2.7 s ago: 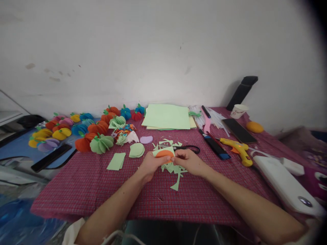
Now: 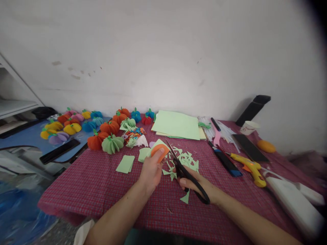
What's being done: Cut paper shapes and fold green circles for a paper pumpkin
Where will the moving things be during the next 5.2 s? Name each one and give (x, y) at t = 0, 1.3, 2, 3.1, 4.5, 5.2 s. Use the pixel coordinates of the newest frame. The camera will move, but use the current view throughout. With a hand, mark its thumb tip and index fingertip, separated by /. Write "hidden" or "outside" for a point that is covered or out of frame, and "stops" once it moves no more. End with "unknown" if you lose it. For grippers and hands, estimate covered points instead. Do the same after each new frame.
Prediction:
black-handled scissors: (184, 172) (183, 171) (184, 171) (188, 169) (189, 169) (199, 169)
orange paper template: (160, 150) (161, 151) (161, 152) (163, 153) (164, 154) (168, 157)
light green paper piece: (158, 144) (159, 144) (160, 144) (162, 146) (162, 148) (163, 152)
left hand: (164, 149)/(163, 150) (165, 150)/(164, 150) (165, 150)/(164, 150) (168, 152)/(168, 152) (169, 153)/(169, 153) (172, 158)/(173, 157)
right hand: (181, 180)/(175, 173) (180, 178)/(176, 174) (181, 179)/(177, 175) (187, 179)/(183, 177) (187, 177)/(183, 175) (200, 180)/(194, 177)

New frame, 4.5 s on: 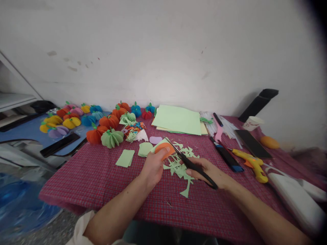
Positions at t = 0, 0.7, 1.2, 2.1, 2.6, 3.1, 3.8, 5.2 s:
black-handled scissors: (190, 164) (200, 164) (197, 165) (198, 165) (201, 165) hidden hidden hidden
orange paper template: (165, 149) (168, 152) (170, 154) (170, 156) (171, 157) (173, 159) (175, 163) (175, 165)
light green paper piece: (162, 142) (163, 146) (164, 149) (164, 150) (165, 151) (166, 153) (166, 156) (168, 157)
left hand: (169, 148)/(170, 148) (173, 153)/(173, 152) (175, 156)/(176, 156) (175, 157)/(176, 156) (177, 159)/(178, 157) (178, 162)/(180, 160) (177, 166)/(181, 164) (177, 169)/(180, 168)
right hand: (187, 172)/(183, 170) (201, 175)/(194, 172) (199, 176)/(189, 169) (200, 175)/(191, 171) (204, 176)/(195, 172) unknown

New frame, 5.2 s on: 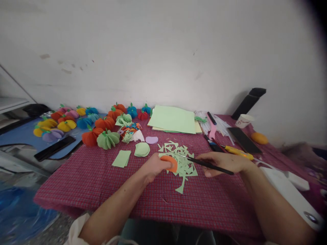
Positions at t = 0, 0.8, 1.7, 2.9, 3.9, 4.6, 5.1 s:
black-handled scissors: hidden (175, 149) (183, 141) (190, 171) (179, 166) stops
orange paper template: (170, 163) (171, 164) (167, 150) (159, 150) (161, 152) stops
light green paper piece: (162, 155) (166, 157) (168, 140) (159, 140) stops
left hand: (172, 166)/(174, 165) (173, 169)/(171, 170) (169, 148)/(169, 145) (163, 146)/(162, 146) stops

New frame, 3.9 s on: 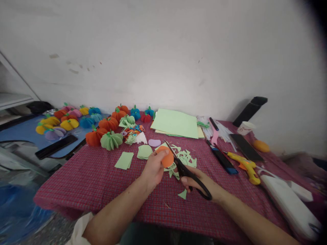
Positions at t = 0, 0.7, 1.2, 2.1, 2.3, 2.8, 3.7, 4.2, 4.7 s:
black-handled scissors: (183, 170) (183, 170) (184, 169) (194, 171) (195, 173) (193, 172) (195, 173) (201, 175) (203, 176)
orange paper template: (166, 156) (166, 156) (166, 156) (169, 160) (170, 161) (172, 163) (172, 164) (174, 168) (176, 172)
light green paper piece: (164, 145) (164, 145) (164, 145) (165, 150) (166, 151) (167, 153) (167, 153) (170, 157) (173, 160)
left hand: (170, 151)/(168, 152) (170, 151)/(168, 152) (170, 151)/(168, 152) (174, 156)/(173, 156) (175, 157)/(174, 157) (178, 160)/(176, 160) (178, 161)/(176, 161) (180, 166)/(178, 166) (182, 171)/(181, 170)
right hand: (182, 180)/(178, 175) (182, 179)/(176, 173) (182, 178)/(176, 174) (194, 181)/(187, 176) (196, 183)/(188, 178) (195, 183)/(185, 176) (195, 181)/(187, 177) (203, 185)/(194, 181) (206, 188)/(193, 178)

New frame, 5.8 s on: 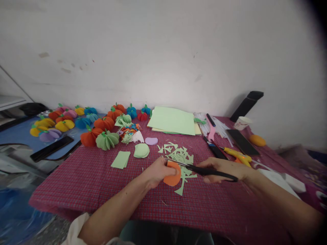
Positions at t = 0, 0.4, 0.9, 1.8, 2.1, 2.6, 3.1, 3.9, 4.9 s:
black-handled scissors: (201, 170) (202, 170) (203, 169) (192, 170) (195, 169) (201, 168) (206, 167) stops
orange paper template: (173, 174) (173, 175) (173, 176) (167, 155) (168, 159) (175, 155) (172, 155) (171, 155) (175, 152)
light green paper piece: hidden hidden hidden hidden hidden hidden (167, 149) (167, 153) (142, 140)
left hand: (178, 174)/(179, 173) (179, 176)/(178, 174) (178, 177)/(178, 174) (170, 155)/(171, 154) (173, 155)/(172, 154) (169, 150)/(172, 153) (169, 149)/(173, 152) (168, 155)/(167, 157) (142, 143)/(136, 137)
right hand: (206, 181)/(199, 180) (207, 180)/(206, 182) (208, 179)/(206, 178) (189, 160)/(186, 155) (172, 157)/(173, 158) (179, 153)/(179, 156) (176, 156)/(175, 156) (174, 157)/(172, 154) (179, 151)/(178, 154)

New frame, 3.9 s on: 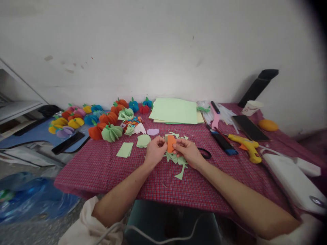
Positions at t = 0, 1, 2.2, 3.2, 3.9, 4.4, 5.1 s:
orange paper template: (171, 144) (175, 140) (173, 146) (165, 159) (166, 160) (173, 146) (175, 144)
light green paper piece: (166, 141) (141, 131) (147, 138) (144, 140) stops
light green paper rectangle: (125, 150) (125, 150) (125, 150) (126, 148) (126, 148) (148, 143) (170, 140)
left hand: (168, 143)/(167, 145) (144, 134)/(138, 129) (151, 139)/(146, 133) (124, 151)/(120, 144) (123, 150)/(119, 142) (142, 142)/(143, 142) (171, 141)/(173, 145)
right hand: (173, 145)/(172, 143) (178, 139)/(178, 143) (175, 144)/(176, 147) (169, 154)/(168, 157) (169, 156)/(168, 157) (176, 143)/(176, 147) (179, 141)/(178, 144)

